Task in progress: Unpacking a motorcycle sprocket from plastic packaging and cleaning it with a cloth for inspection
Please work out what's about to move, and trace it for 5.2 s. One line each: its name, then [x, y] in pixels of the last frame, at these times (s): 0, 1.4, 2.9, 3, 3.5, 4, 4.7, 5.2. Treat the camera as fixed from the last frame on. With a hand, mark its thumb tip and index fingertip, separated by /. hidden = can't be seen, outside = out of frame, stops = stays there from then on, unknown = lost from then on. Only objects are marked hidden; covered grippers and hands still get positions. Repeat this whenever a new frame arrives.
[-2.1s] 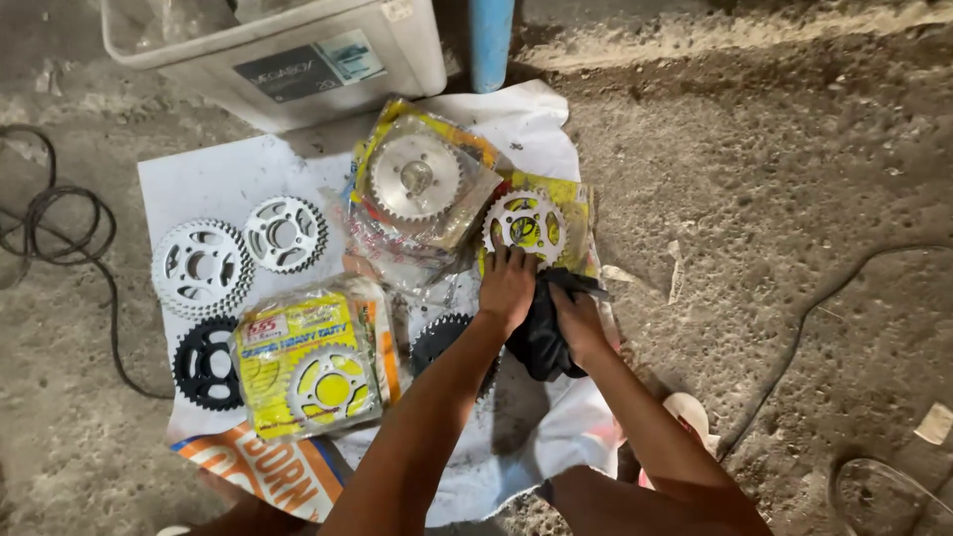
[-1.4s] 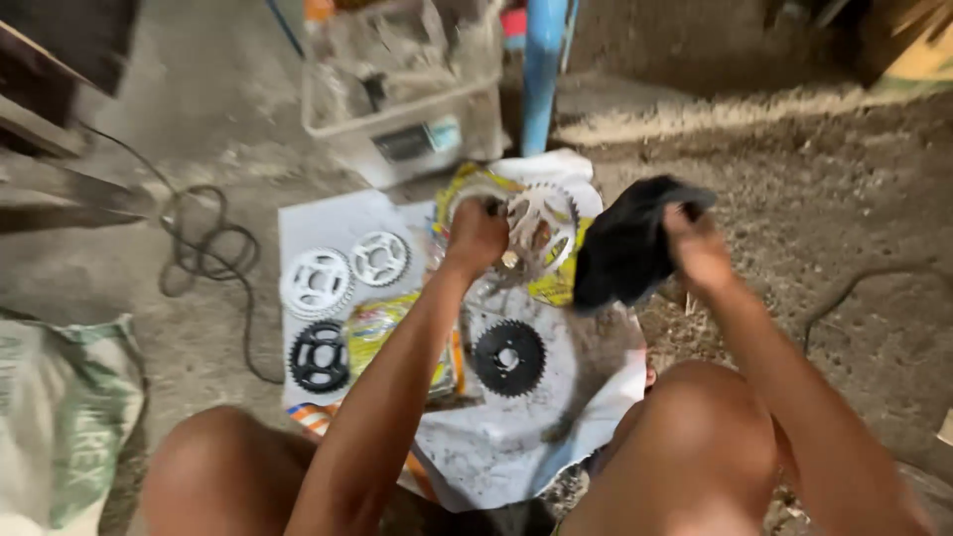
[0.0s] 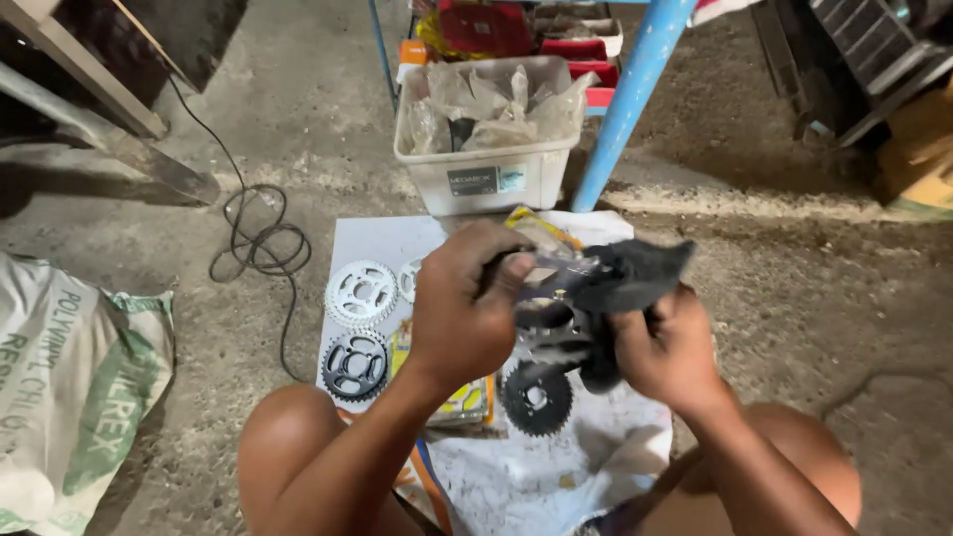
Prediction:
silver motorcycle sprocket: [548, 283] [631, 231] [559, 295] [548, 322] [571, 281] [549, 302] [606, 236] [595, 245]
black cloth: [614, 298] [621, 289] [540, 281] [539, 278] [527, 288] [529, 275] [541, 282] [551, 277]
left hand: [530, 258]/[534, 261] [508, 257]/[547, 278] [500, 228]/[514, 192] [496, 232]/[518, 205] [481, 236]/[516, 230] [498, 261]/[496, 238] [490, 234]/[521, 212] [511, 271]/[511, 204]
right hand: [612, 294]/[595, 303] [718, 234]/[687, 224] [619, 268]/[596, 283] [598, 279]/[580, 290] [626, 247]/[612, 280] [607, 247]/[591, 283] [665, 217]/[627, 254] [656, 222]/[628, 262]

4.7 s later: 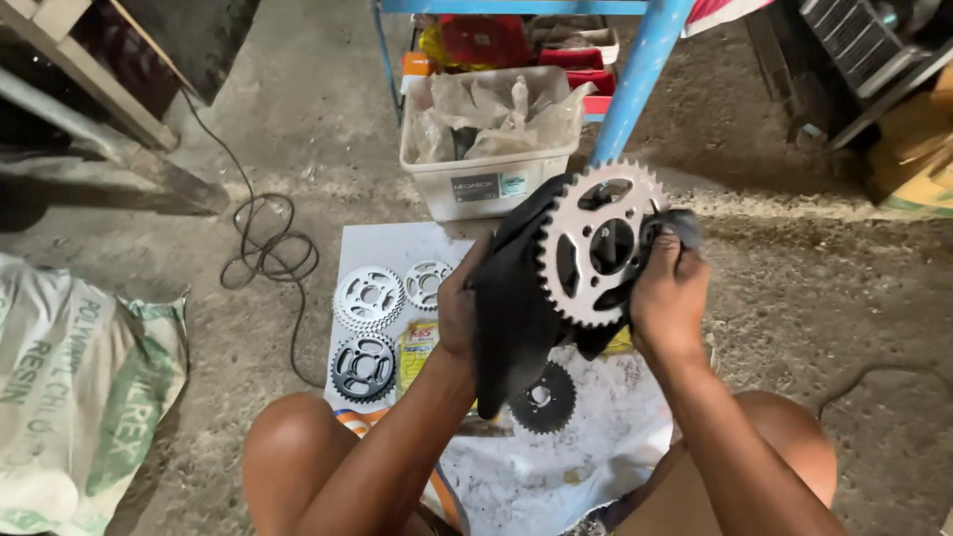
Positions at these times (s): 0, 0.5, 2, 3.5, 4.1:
silver motorcycle sprocket: [606, 244] [595, 253] [548, 237] [532, 239] [541, 246]
black cloth: [543, 290] [553, 285] [527, 298] [536, 272] [539, 273]
left hand: [492, 244]/[523, 222] [513, 279]/[513, 214] [466, 224]/[472, 208] [445, 227]/[459, 198] [463, 237]/[469, 212]
right hand: [663, 225]/[627, 262] [655, 230]/[628, 269] [544, 303]/[552, 312] [574, 316]/[547, 322] [580, 313]/[553, 318]

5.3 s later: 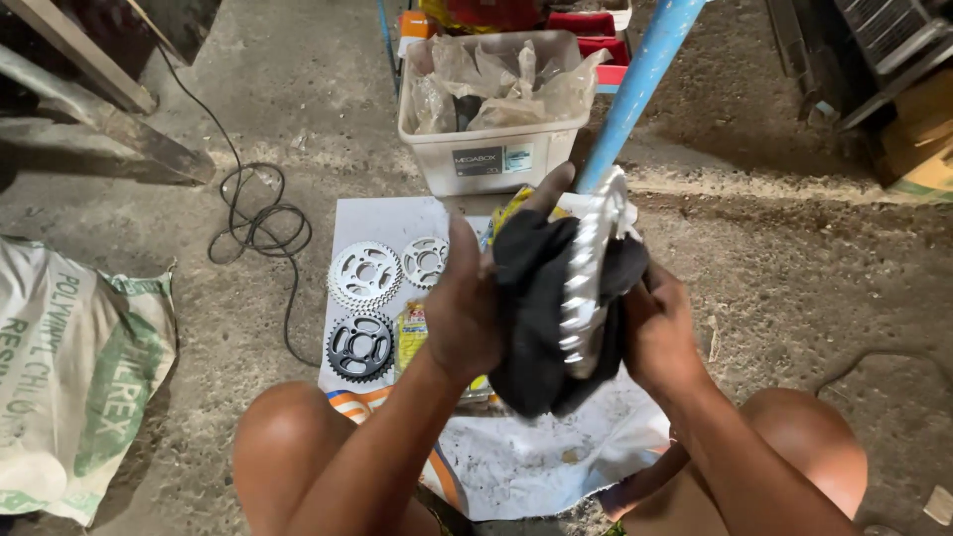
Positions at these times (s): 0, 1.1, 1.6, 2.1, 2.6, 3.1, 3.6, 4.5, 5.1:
silver motorcycle sprocket: [591, 272] [612, 282] [630, 329] [620, 304] [595, 280] [544, 252] [575, 288] [557, 271] [546, 270]
black cloth: [554, 305] [570, 304] [593, 296] [585, 312] [574, 291] [530, 291] [554, 300] [537, 286] [527, 279]
left hand: [460, 215]/[569, 187] [457, 224]/[545, 188] [517, 250]/[583, 206] [524, 251]/[574, 201] [534, 248]/[551, 198] [470, 224]/[489, 175] [521, 249]/[529, 183] [497, 253]/[505, 183] [478, 254]/[487, 185]
right hand: [621, 271]/[602, 273] [608, 262]/[588, 260] [662, 248]/[648, 204] [726, 262]/[627, 209] [734, 300]/[669, 220] [588, 456]/[583, 445] [638, 242]/[600, 202] [599, 258]/[573, 190] [596, 340]/[580, 288]

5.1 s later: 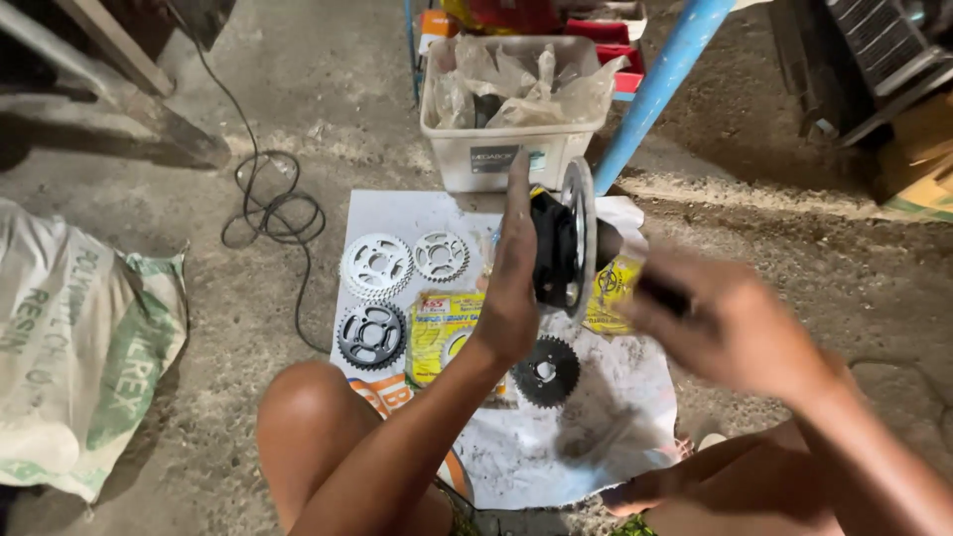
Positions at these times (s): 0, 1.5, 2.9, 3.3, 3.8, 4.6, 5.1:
silver motorcycle sprocket: [579, 241] [570, 240] [607, 252] [616, 292] [609, 272] [617, 286] [627, 291]
black cloth: [560, 250] [557, 251] [583, 264] [594, 318] [624, 295] [624, 296] [631, 287]
left hand: [517, 222]/[521, 159] [528, 224]/[528, 164] [603, 288]/[596, 199] [597, 265]/[612, 238] [562, 207]/[573, 236] [588, 230]/[568, 253] [620, 240]/[581, 265]
right hand: [624, 312]/[610, 261] [626, 462]/[576, 410] [670, 226]/[637, 187] [669, 241]/[623, 252] [689, 236]/[677, 216] [678, 243]/[662, 272] [696, 230]/[663, 228]

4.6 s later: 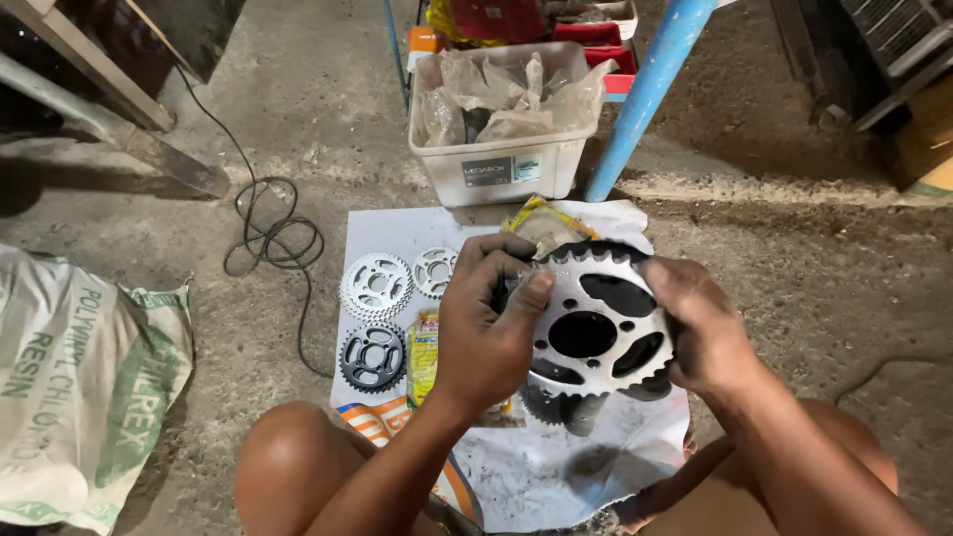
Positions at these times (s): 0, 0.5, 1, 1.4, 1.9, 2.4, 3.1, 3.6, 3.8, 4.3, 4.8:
silver motorcycle sprocket: [588, 325] [597, 330] [561, 347] [516, 323] [537, 312] [563, 294] [525, 298] [533, 319] [534, 315] [539, 289] [538, 291]
black cloth: [596, 335] [602, 326] [642, 279] [656, 323] [625, 397] [569, 410] [569, 377] [612, 338] [618, 329] [595, 380] [589, 374]
left hand: [549, 272]/[533, 294] [576, 287]/[541, 310] [557, 343]/[528, 346] [498, 330]/[485, 333] [520, 312]/[490, 268] [566, 354]/[576, 285] [539, 379]/[560, 307] [556, 388]/[572, 334] [559, 390]/[571, 341] [562, 348]/[569, 303] [552, 357]/[570, 308]
right hand: [651, 276]/[639, 305] [672, 260]/[640, 257] [718, 215]/[693, 213] [700, 237]/[678, 258] [610, 293]/[588, 274] [598, 313]/[574, 300] [576, 335]/[542, 324] [601, 330]/[601, 311] [590, 346]/[590, 329] [585, 357]/[585, 341] [584, 369]/[583, 353]

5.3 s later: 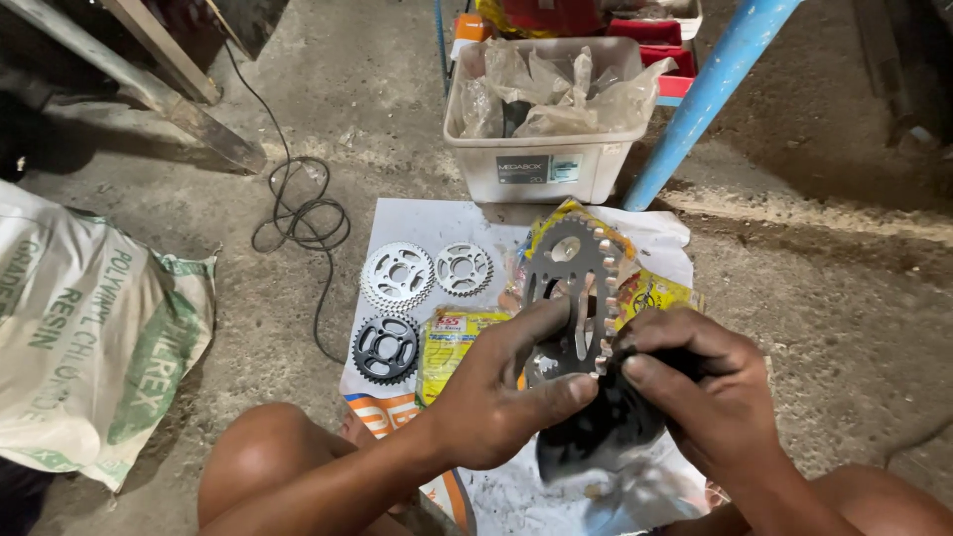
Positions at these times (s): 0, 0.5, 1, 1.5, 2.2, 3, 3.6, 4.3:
silver motorcycle sprocket: [569, 313] [569, 320] [580, 316] [584, 318] [585, 321] [598, 321] [581, 329] [582, 328]
black cloth: [603, 417] [661, 355] [606, 425] [602, 430] [603, 425] [607, 420] [599, 428] [618, 419]
left hand: [586, 389]/[599, 333] [595, 396]/[599, 337] [572, 380]/[596, 320] [584, 391]/[606, 352] [595, 397]/[608, 351] [588, 387]/[615, 336] [571, 395]/[594, 360] [587, 410]/[586, 352]
right hand: [635, 374]/[636, 357] [611, 398]/[620, 378] [610, 395]/[617, 372] [618, 396]/[590, 384] [649, 398]/[633, 395] [628, 394]/[614, 386] [610, 403]/[615, 405] [623, 412]/[629, 414]

